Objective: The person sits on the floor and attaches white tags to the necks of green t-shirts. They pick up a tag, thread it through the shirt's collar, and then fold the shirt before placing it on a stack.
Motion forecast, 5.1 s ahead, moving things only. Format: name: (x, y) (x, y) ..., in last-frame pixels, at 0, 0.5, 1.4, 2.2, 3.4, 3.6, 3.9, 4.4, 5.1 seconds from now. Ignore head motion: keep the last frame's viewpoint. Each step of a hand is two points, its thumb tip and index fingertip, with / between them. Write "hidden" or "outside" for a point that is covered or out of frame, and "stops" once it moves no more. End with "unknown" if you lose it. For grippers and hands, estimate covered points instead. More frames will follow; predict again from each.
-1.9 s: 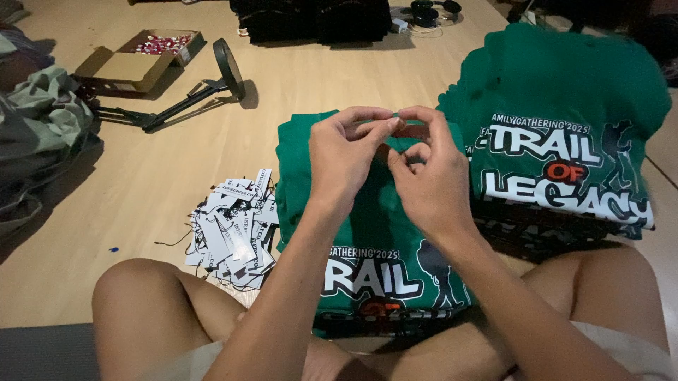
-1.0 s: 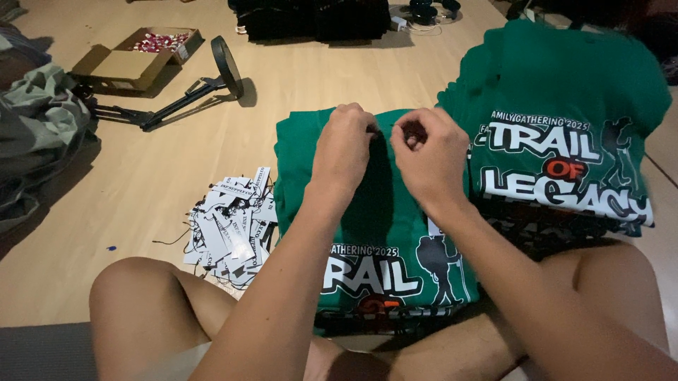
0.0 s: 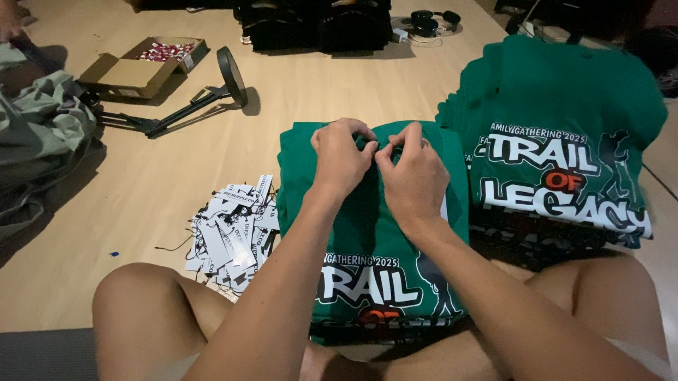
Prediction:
white tag with black string: (443, 210) (437, 242) (440, 233) stops
right hand: (393, 146)/(395, 146) (403, 136)/(406, 137) (389, 143)/(391, 141) (384, 140)/(384, 139) stops

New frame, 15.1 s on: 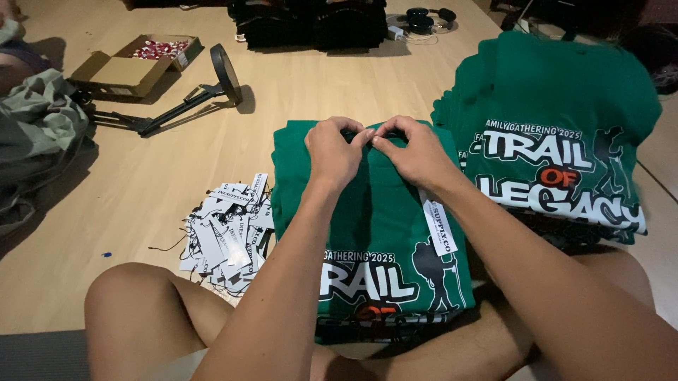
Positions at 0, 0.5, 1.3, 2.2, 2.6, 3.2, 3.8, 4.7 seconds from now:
white tag with black string: (436, 221) (431, 216) (415, 188) (398, 168) (387, 172) (382, 174) (379, 182) (379, 182)
left hand: (365, 132)/(367, 133) (357, 114)/(362, 116) (358, 142)/(362, 146) (388, 209)/(387, 205) (384, 225)/(384, 218) (393, 232)/(390, 225) (302, 169)/(258, 157) (286, 132)/(278, 125)
right hand: (375, 140)/(375, 136) (370, 140)/(372, 137) (388, 181)/(399, 142) (385, 140)/(397, 126) (375, 147)/(390, 131) (370, 153)/(390, 142) (450, 164)/(465, 171) (446, 133)/(459, 123)

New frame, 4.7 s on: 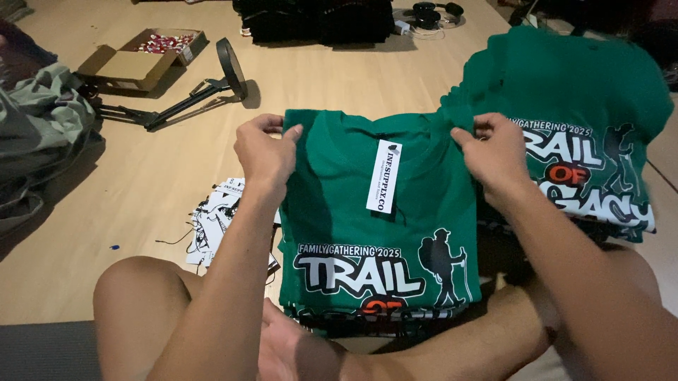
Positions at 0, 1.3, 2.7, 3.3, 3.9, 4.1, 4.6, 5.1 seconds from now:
folded green printed t-shirt: (379, 210) (381, 207) (379, 207) (379, 201) (379, 177) stops
white tag with black string: (385, 177) (382, 161) (383, 163) (387, 168) (384, 151) (382, 150) (383, 157) (384, 158)
left hand: (293, 127)/(284, 120) (307, 159)/(302, 148) (306, 123)/(293, 114) (305, 113)/(304, 89) (302, 117)/(306, 106) (310, 116)/(307, 104) (310, 154)/(298, 108) (316, 127)/(316, 96)
right hand: (453, 129)/(466, 119) (457, 152)/(475, 137) (444, 126)/(453, 128) (449, 130)/(466, 96) (457, 128)/(457, 104) (436, 112)/(451, 88) (451, 151)/(460, 102) (454, 138)/(479, 103)

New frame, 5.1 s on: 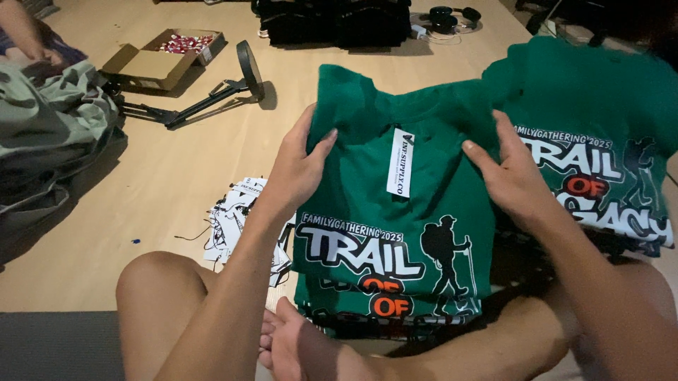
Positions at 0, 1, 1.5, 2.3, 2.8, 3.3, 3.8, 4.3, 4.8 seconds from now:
folded green printed t-shirt: (398, 185) (354, 168) (122, 250) outside outside outside outside outside outside
white tag with black string: (400, 163) (347, 138) (87, 221) outside outside outside stops
left hand: (336, 131)/(336, 100) (263, 119)/(269, 84) outside outside outside outside outside outside outside
right hand: (470, 145)/(496, 111) (411, 111)/(408, 90) (170, 169)/(160, 151) (67, 320)/(28, 315) (78, 317)/(92, 288) (87, 321)/(89, 313) (88, 314)/(86, 305) (76, 313)/(51, 296) (49, 360)/(44, 330)

